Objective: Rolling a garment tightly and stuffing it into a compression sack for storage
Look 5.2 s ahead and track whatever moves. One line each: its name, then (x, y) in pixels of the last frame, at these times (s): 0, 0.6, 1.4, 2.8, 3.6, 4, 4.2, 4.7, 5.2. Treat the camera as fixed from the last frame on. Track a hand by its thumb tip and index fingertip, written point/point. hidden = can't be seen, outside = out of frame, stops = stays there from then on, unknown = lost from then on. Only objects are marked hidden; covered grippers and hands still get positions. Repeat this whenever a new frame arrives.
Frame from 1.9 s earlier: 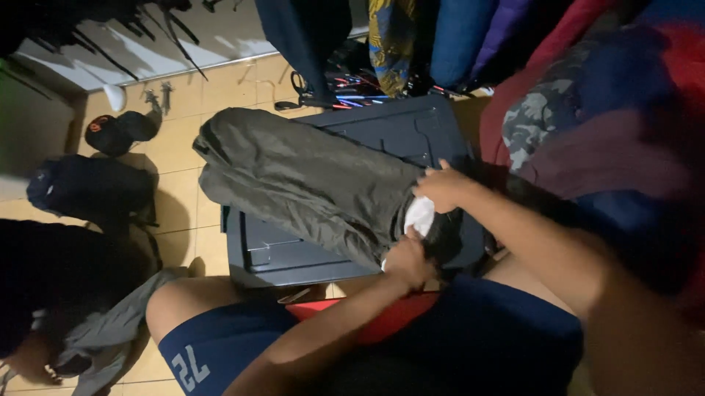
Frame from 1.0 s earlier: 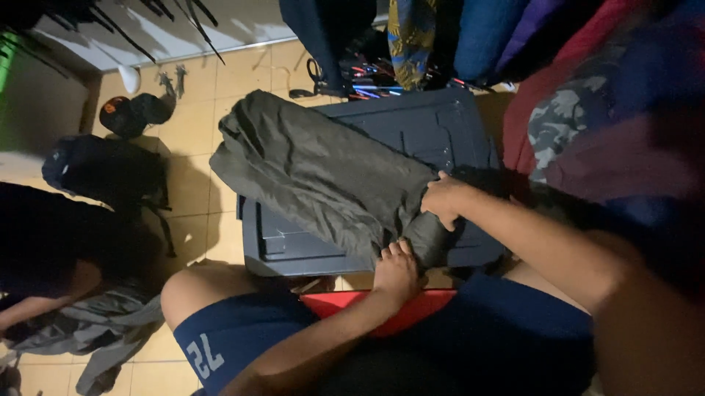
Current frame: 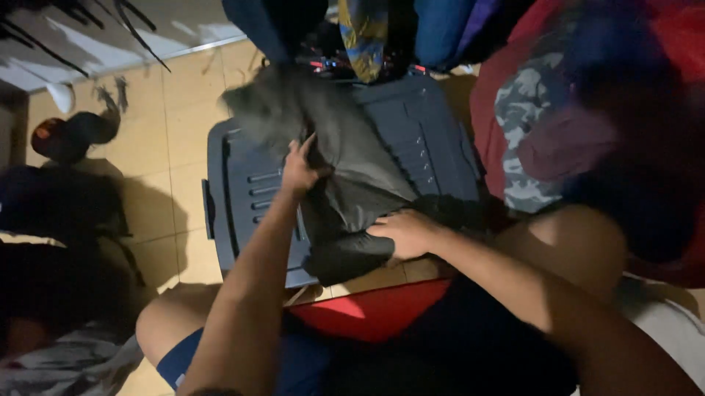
dark olive-grey garment: (336, 181) (332, 172) (329, 168) (323, 176) (328, 186) (342, 194) (352, 188) (356, 193) (360, 198)
left hand: (329, 170)/(311, 133) (333, 267)/(331, 231) (318, 258)/(322, 228) (316, 211)/(303, 201) (326, 262)/(325, 232) (331, 184)/(298, 163) (336, 182)/(320, 161) (325, 181)/(326, 176) (321, 182)/(322, 179)
right hand: (388, 256)/(364, 236) (368, 262)/(345, 224) (380, 243)/(360, 211) (354, 258)/(334, 232) (370, 261)/(343, 219) (356, 274)/(333, 232) (354, 271)/(333, 233) (342, 256)/(334, 232) (347, 258)/(332, 233)

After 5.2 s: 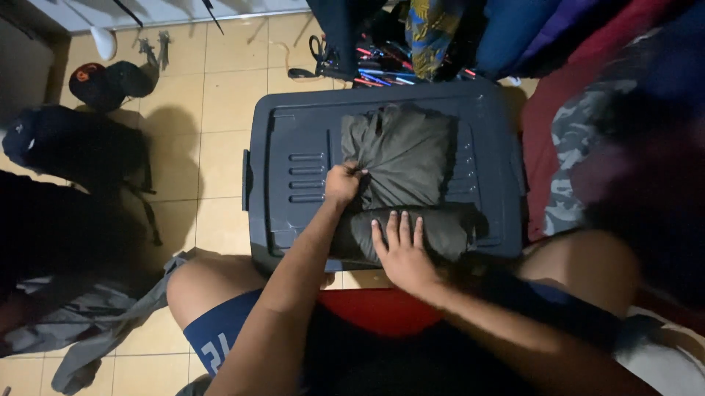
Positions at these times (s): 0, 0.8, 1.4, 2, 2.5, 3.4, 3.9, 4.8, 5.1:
dark olive-grey garment: (403, 192) (409, 198) (410, 208) (424, 207) (402, 212) (403, 229) (401, 227) (414, 217) (444, 226)
left hand: (364, 169)/(364, 166) (363, 192)/(360, 186) (372, 239)/(362, 222) (383, 153)/(373, 165) (374, 170)/(370, 164) (371, 264)/(369, 205) (373, 243)/(369, 209) (417, 259)/(418, 191) (428, 263)/(424, 198)
right hand: (383, 250)/(374, 222) (391, 245)/(377, 208) (392, 269)/(378, 216) (392, 239)/(386, 229) (389, 258)/(376, 211) (380, 240)/(380, 204) (410, 260)/(392, 201) (413, 250)/(414, 196) (595, 227)/(606, 219)

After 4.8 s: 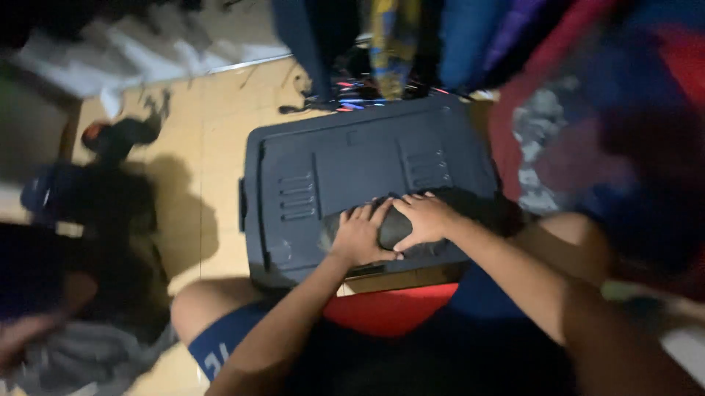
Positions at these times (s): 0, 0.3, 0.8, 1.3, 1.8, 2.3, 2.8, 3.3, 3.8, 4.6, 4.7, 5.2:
dark olive-grey garment: (394, 225) (422, 230) (412, 221) (418, 232) (395, 238) (386, 244) (408, 235) (393, 231) (398, 236) (398, 233) (400, 233) (403, 231)
maroon drawstring stuff sack: (589, 160) (589, 160) (589, 160) (661, 143) (317, 177) (305, 203) (304, 202) (235, 200) (275, 214) (275, 209) (276, 207) (240, 164)
left hand: (397, 261)/(392, 199) (410, 265)/(400, 206) (401, 254)/(388, 198) (401, 259)/(387, 212) (405, 245)/(394, 222) (367, 240)/(369, 223) (338, 213)/(340, 213) (192, 180)/(177, 174) (336, 209)/(338, 199) (331, 212)/(335, 205) (335, 216)/(335, 204) (206, 170)/(195, 121)
right hand: (394, 254)/(392, 207) (549, 213)/(560, 205) outside (667, 147)/(692, 141) (345, 153)/(341, 133) (369, 206)/(362, 186) (341, 225)/(336, 205) (343, 233)/(342, 222) (338, 240)/(336, 220) (335, 242)/(344, 229) (336, 242)/(343, 224) (341, 228)/(344, 195)

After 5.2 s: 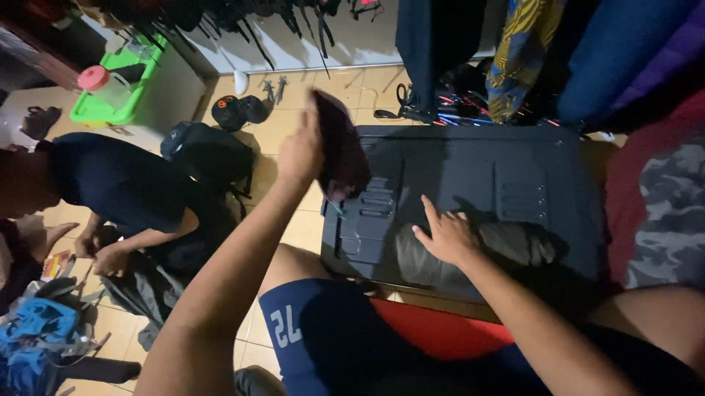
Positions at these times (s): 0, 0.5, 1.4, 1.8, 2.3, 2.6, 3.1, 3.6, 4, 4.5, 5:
dark olive-grey garment: (479, 249) (474, 254) (473, 258) (477, 244) (493, 243) (487, 260) (481, 260) (465, 251) (485, 250) (449, 243) (444, 233)
maroon drawstring stuff sack: (339, 148) (357, 186) (356, 189) (356, 189) (356, 189) (356, 189) (356, 189) (351, 181) (379, 190) (370, 185) (368, 180)
left hand: (312, 147)/(315, 103) (388, 244)/(375, 238) (435, 266)/(420, 230) (427, 198)/(416, 196) (459, 285)/(452, 229) (438, 283)/(448, 250) (443, 283)/(447, 240) (382, 216)/(386, 220) (385, 199)/(397, 187) (393, 222)/(413, 204) (363, 211)/(370, 206)
right hand: (415, 229)/(425, 199) (456, 250)/(472, 224) (456, 275)/(461, 224) (468, 281)/(454, 247) (461, 279)/(456, 243) (449, 265)/(449, 218) (459, 304)/(441, 235) (456, 273)/(450, 234) (482, 276)/(485, 235) (439, 262)/(425, 212) (435, 240)/(434, 200)

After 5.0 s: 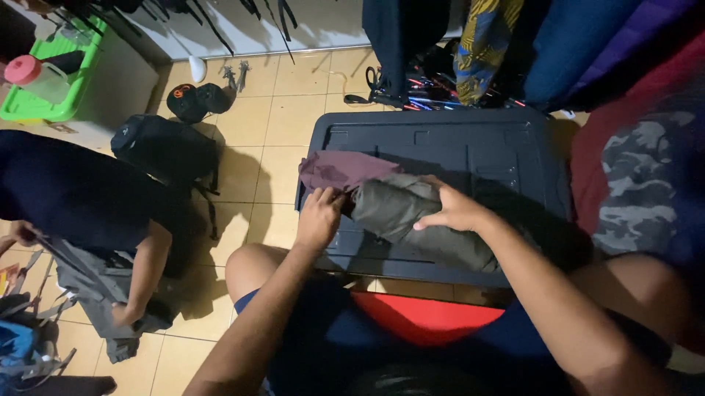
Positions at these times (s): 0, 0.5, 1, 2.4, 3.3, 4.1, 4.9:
dark olive-grey garment: (424, 223) (428, 226) (423, 236) (393, 223) (393, 195) hidden hidden
maroon drawstring stuff sack: (344, 173) (356, 176) (379, 175) (363, 172) (346, 164) (361, 173) (348, 160)
left hand: (341, 205)/(348, 199) (377, 224)/(388, 214) (386, 229)/(381, 207) (370, 220)/(371, 217) (379, 184)/(367, 179) (384, 226)/(382, 224) (371, 199)/(379, 172)
right hand: (416, 231)/(413, 190) (403, 222)/(405, 187) (416, 193)/(429, 194) (392, 239)/(389, 216) (394, 207)/(388, 201) (410, 233)/(422, 200) (485, 255)/(482, 263)

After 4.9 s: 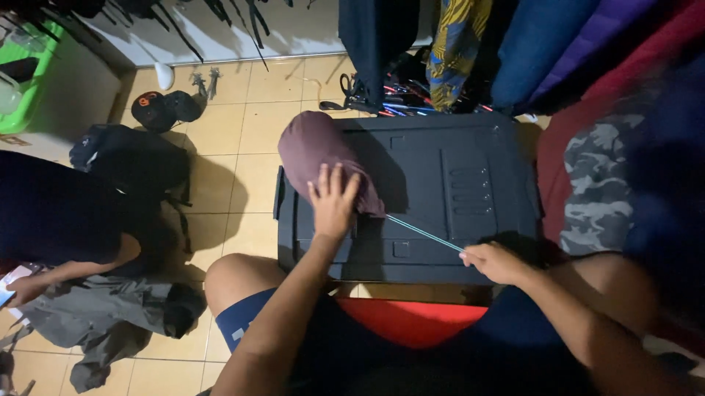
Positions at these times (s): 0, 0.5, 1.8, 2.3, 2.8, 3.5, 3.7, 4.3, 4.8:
maroon drawstring stuff sack: (327, 165) (332, 161) (340, 154) (345, 157) (353, 156) stops
left hand: (352, 204)/(358, 177) (372, 209)/(380, 198) (375, 185)/(375, 181) (394, 211)/(396, 190) (449, 233)/(453, 233) (467, 234)/(466, 217) (465, 232)/(462, 219) (450, 235)/(445, 221) (422, 234)/(416, 213)
right hand: (464, 253)/(461, 261) (388, 233)/(399, 212) (404, 242)/(400, 251) (509, 238)/(508, 238) (469, 220)/(467, 208) (466, 223)/(471, 210) (468, 222)/(469, 215) (520, 215)/(515, 211) (433, 228)/(433, 235)

